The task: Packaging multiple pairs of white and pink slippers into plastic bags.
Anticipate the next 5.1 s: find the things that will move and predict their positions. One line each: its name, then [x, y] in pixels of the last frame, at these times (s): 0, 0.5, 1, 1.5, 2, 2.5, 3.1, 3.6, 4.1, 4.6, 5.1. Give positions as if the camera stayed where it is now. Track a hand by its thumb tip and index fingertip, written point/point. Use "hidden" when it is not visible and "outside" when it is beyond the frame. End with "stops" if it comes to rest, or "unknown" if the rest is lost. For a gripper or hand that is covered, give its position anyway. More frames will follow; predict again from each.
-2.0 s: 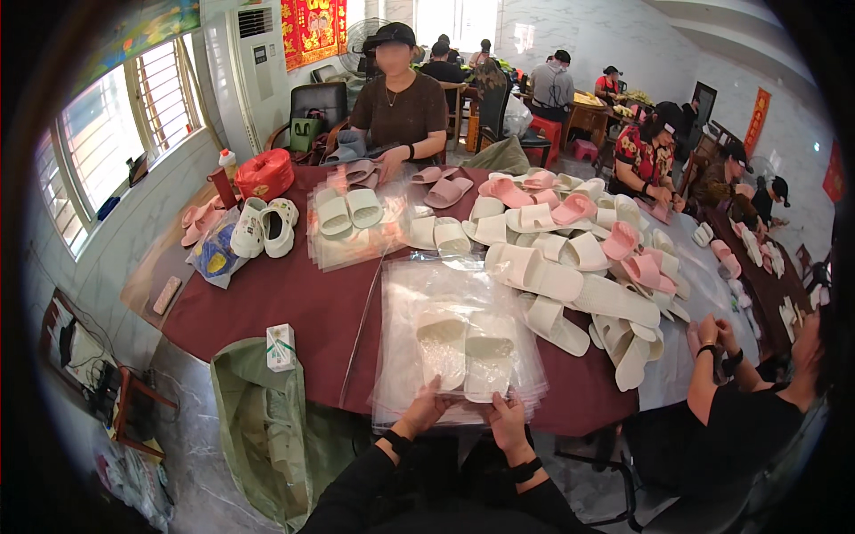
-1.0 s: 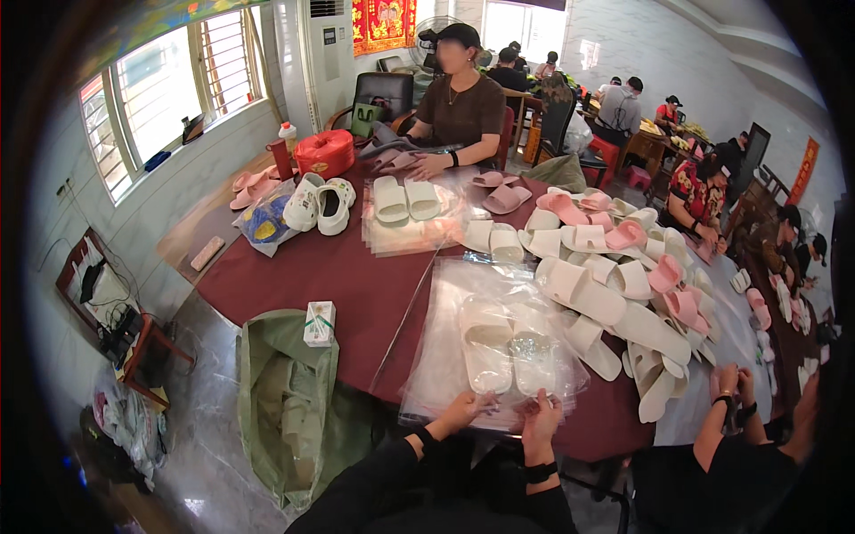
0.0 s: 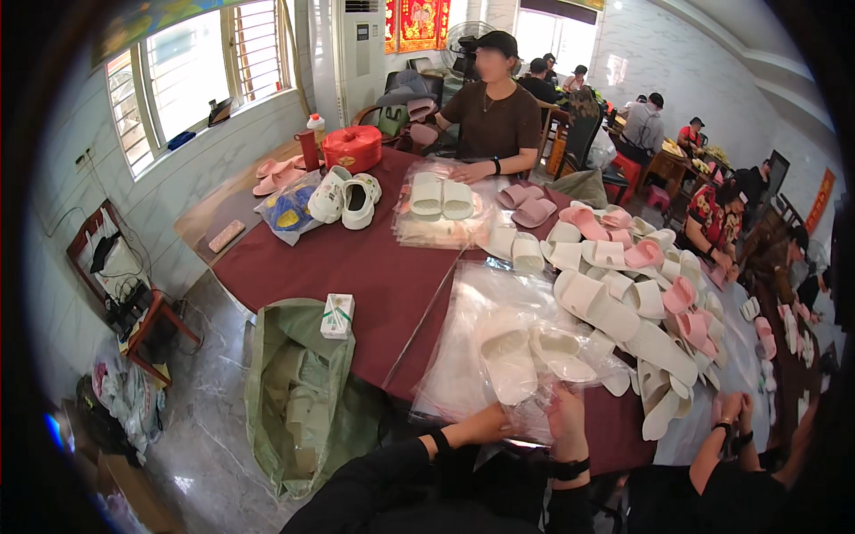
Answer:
pair of white slippers in clear plastic bag: [532, 356] [536, 365] [534, 369] [539, 368] [435, 356] [241, 398] [304, 403] [306, 392] [297, 407] [273, 374] [287, 392]
left hand: [520, 428]/[526, 420] [515, 426]/[522, 414] [488, 413]/[511, 403] [527, 382]/[532, 381] [380, 321]/[394, 301] [196, 354]/[209, 344] [277, 374]/[278, 377] [276, 374]/[281, 365] [274, 403]/[280, 402] [260, 389]/[258, 383] [278, 405]/[282, 403]
right hand: [555, 385]/[554, 373] [567, 378]/[567, 353] [557, 409]/[555, 397] [506, 421]/[515, 409] unknown

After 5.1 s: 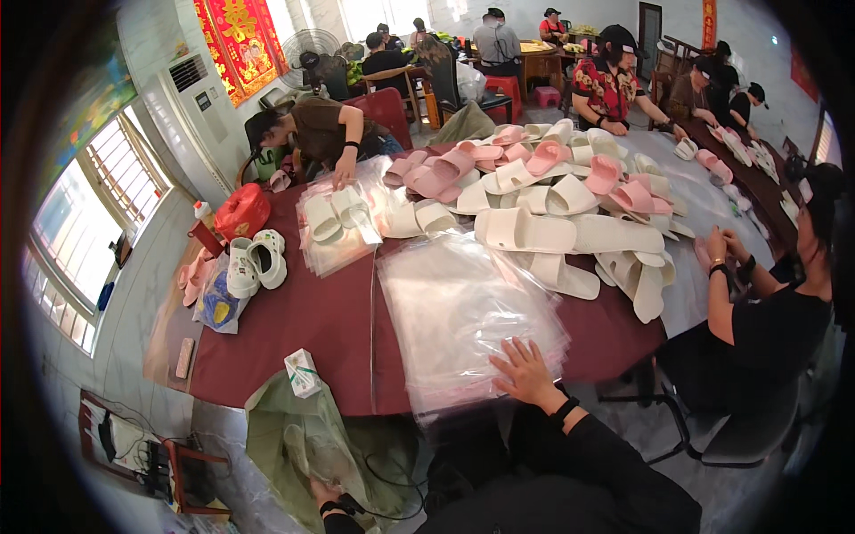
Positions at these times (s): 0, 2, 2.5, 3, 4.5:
left hand: [319, 471]/[322, 467] [401, 456]/[394, 441] [421, 423]/[407, 418] [484, 378]/[480, 359] [456, 376]/[447, 354]
right hand: [496, 380]/[494, 357] [493, 375]/[496, 346] [504, 374]/[495, 359] [486, 386]/[482, 372] [537, 331]/[530, 311]

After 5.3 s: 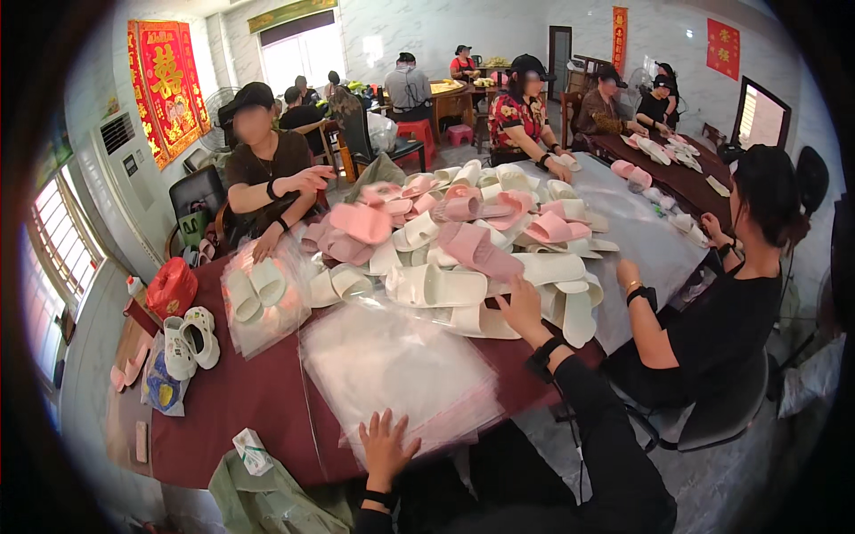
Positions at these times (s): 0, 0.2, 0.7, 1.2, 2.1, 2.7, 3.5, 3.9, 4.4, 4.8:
pair of dusty pink slippers: [478, 251] [478, 251] [469, 253] [476, 259] [479, 298] [429, 378] [444, 372] [441, 373] [437, 372] [458, 380]
right hand: [497, 301]/[511, 277] [499, 282]/[516, 257] [482, 286]/[496, 262] [479, 265]/[490, 261] [495, 317]/[499, 309] [425, 395]/[428, 389] [450, 380]/[458, 376] [439, 389]/[441, 377] [427, 386]/[424, 374] [444, 395]/[444, 377]

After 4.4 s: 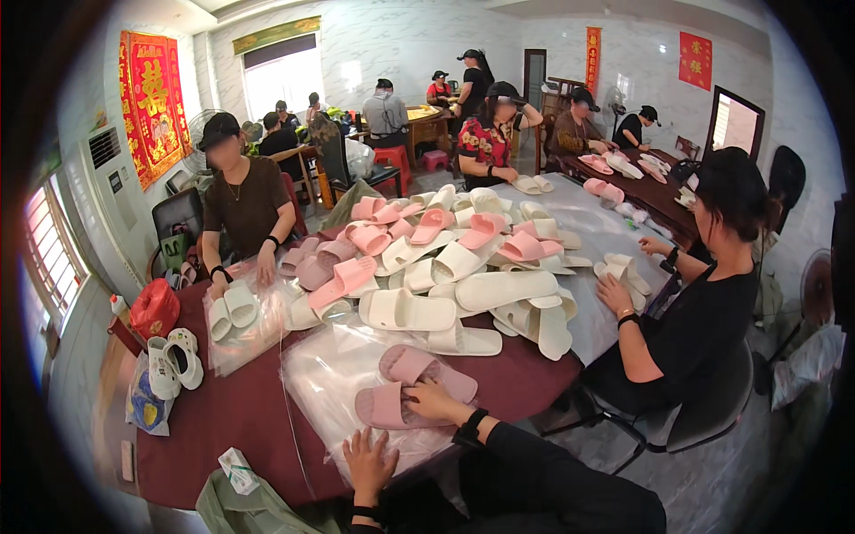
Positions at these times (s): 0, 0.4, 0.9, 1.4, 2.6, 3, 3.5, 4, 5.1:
pair of dusty pink slippers: [417, 390] [437, 396] [451, 407] [450, 410] [456, 482] [469, 476] [467, 473] [474, 475] [466, 476]
left hand: [397, 453]/[386, 437] [398, 453]/[387, 437] [395, 452]/[387, 434] [401, 455]/[398, 438] [402, 442]/[401, 430] [413, 450]/[426, 421] [429, 439]/[428, 417] [424, 445]/[430, 417] [416, 444]/[412, 424]
right hand: [408, 405]/[404, 394] [425, 412]/[425, 395] [441, 421]/[442, 406] [464, 430]/[458, 413] [481, 494]/[455, 480] [492, 493]/[472, 479] stops

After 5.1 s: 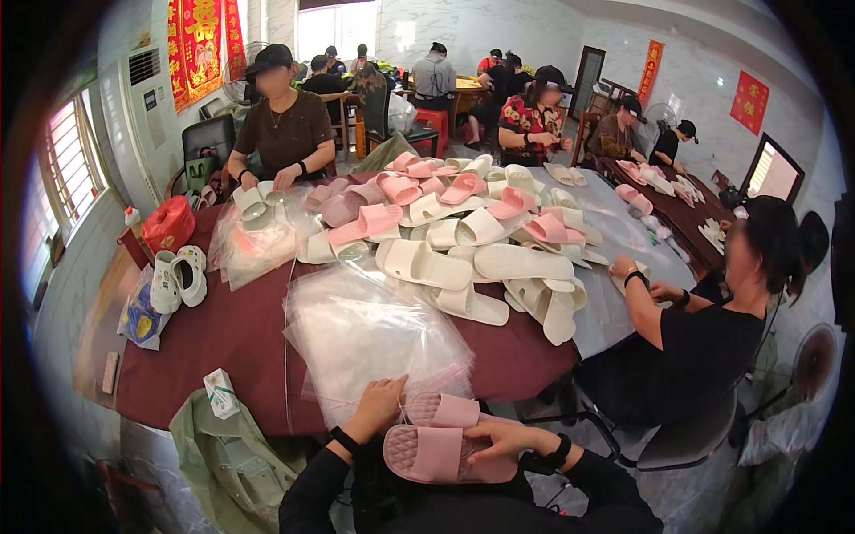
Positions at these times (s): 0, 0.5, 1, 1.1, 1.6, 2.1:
pair of dusty pink slippers: [448, 438] [446, 440] [452, 441] [448, 440] [434, 430] [455, 397]
left hand: [404, 398]/[405, 377] [406, 398]/[405, 382] [395, 369]/[402, 358] [391, 365]/[398, 357] [402, 367]/[407, 360] [417, 391]/[432, 374]
right hand: [471, 462]/[455, 442] [468, 465]/[448, 443] [473, 466]/[453, 448] [473, 464]/[451, 446] [458, 456]/[439, 437] [445, 419]/[443, 397]

